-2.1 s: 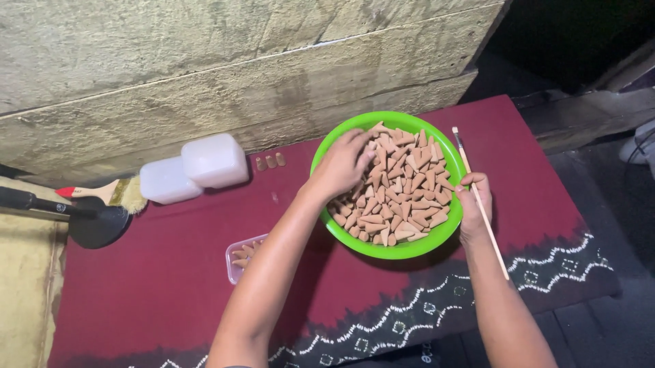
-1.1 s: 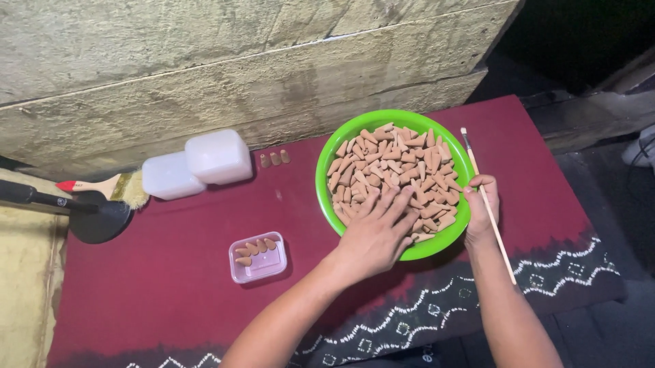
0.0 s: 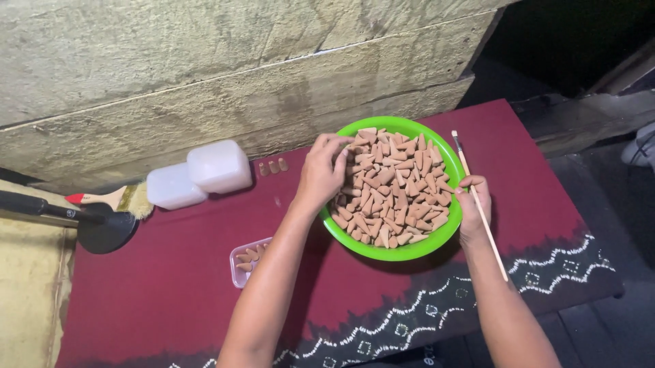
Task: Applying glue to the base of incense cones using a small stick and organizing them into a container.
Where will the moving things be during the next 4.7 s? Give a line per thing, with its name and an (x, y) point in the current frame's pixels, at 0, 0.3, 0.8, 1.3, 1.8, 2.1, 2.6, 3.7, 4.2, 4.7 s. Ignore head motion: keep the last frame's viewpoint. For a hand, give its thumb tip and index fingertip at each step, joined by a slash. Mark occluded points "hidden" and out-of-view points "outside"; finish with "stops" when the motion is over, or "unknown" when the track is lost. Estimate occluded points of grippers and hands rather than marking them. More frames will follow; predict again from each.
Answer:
long thin wooden paintbrush: (480, 206) (480, 205) (480, 206) (482, 207) (470, 232) (324, 259) (310, 255) (290, 265) (286, 266) (295, 269)
brown incense cone: hidden hidden (357, 175) (336, 163) (223, 212) (227, 208) (235, 211) stops
left hand: (345, 152)/(355, 140) (361, 187)/(364, 178) (365, 175)/(367, 171) (326, 157)/(330, 152) (212, 203)/(220, 201) (225, 208)/(223, 193) (239, 213)/(240, 202) (236, 213)/(239, 204) stops
right hand: (453, 191)/(459, 187) (455, 190)/(460, 186) (453, 192)/(457, 185) (457, 192)/(462, 186) (451, 204)/(442, 180) (292, 240)/(278, 232) (286, 239)/(280, 235) (268, 252)/(260, 245) (264, 255)/(257, 247) (268, 257)/(260, 251)

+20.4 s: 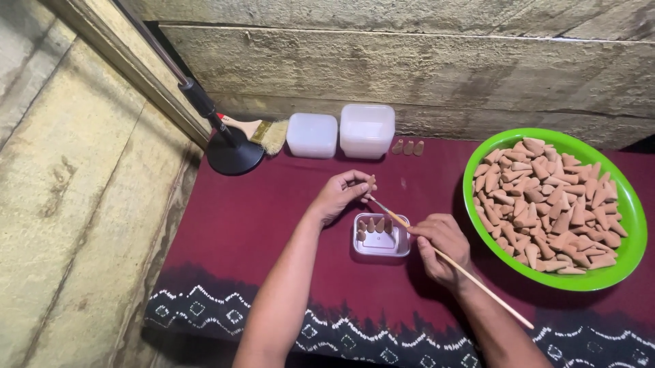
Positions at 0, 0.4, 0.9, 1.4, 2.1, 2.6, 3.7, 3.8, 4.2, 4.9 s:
long thin wooden paintbrush: (450, 262) (446, 257) (451, 261) (453, 259) (446, 258) (448, 260) (462, 250) (468, 246) (465, 250) (461, 240)
right hand: (418, 237)/(408, 230) (423, 235)/(411, 225) (420, 237)/(409, 229) (427, 232)/(417, 223) (421, 233)/(411, 222) (421, 236)/(411, 226) (433, 225)/(421, 220) (437, 221)/(426, 217) (434, 225)/(424, 221) (444, 218)/(430, 206)

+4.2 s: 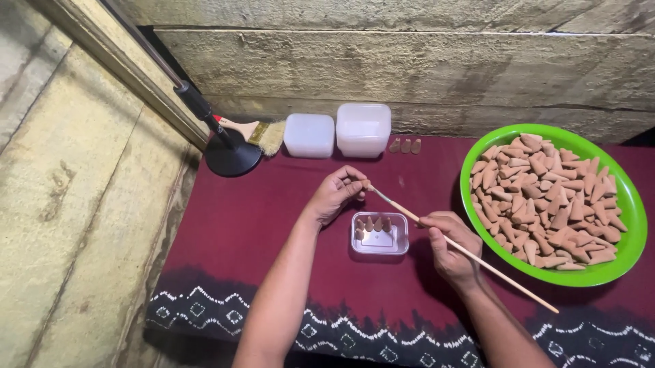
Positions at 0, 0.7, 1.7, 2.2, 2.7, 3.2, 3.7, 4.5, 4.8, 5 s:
long thin wooden paintbrush: (462, 248) (458, 238) (458, 240) (455, 233) (453, 240) (459, 246) (460, 242) (465, 234) stops
left hand: (362, 182)/(365, 176) (365, 184)/(365, 176) (369, 187)/(372, 178) (368, 187)/(370, 181) (372, 189)/(372, 183) (373, 188)/(374, 185) (371, 189)/(374, 183) (370, 209)/(370, 194) (364, 191)/(369, 185) (372, 203)/(370, 189)
right hand: (430, 223)/(420, 220) (440, 216)/(426, 205) (435, 217)/(430, 212) (429, 208)/(419, 200) (426, 215)/(420, 208) (427, 224)/(416, 218) (433, 217)/(418, 211) (438, 207)/(425, 202) stops

